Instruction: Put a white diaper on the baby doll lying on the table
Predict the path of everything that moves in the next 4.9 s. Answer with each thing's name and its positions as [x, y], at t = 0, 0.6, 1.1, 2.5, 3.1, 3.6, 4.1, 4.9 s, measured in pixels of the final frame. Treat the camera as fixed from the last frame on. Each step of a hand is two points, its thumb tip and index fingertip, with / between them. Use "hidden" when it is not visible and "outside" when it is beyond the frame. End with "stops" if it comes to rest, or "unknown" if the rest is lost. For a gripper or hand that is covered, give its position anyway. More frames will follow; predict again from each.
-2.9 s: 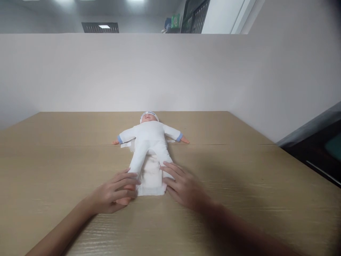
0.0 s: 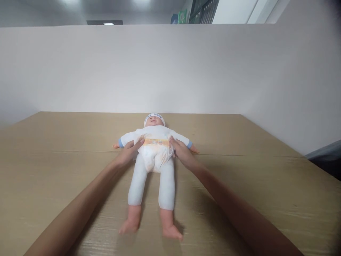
left hand: [144, 140]/[146, 147] [140, 138]/[143, 146] [140, 139]/[136, 142] [165, 151]/[172, 151] [171, 152]/[171, 152] [170, 152]/[170, 150] [173, 150]/[170, 142] [172, 146]/[170, 141]
right hand: [169, 136]/[169, 146] [166, 140]/[166, 145] [169, 139]/[171, 148] [167, 150]/[172, 152] [172, 160]/[172, 155] [175, 156]/[176, 154] [174, 155]/[178, 153] [172, 145]/[179, 154]

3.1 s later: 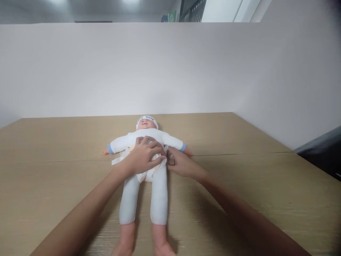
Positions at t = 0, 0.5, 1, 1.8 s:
left hand: [164, 157]/[165, 157] [164, 156]/[164, 153] [167, 154]/[164, 145] [165, 149]/[163, 144]
right hand: [167, 164]/[167, 159] [170, 160]/[171, 157] [169, 158]/[173, 156] [166, 149]/[173, 158]

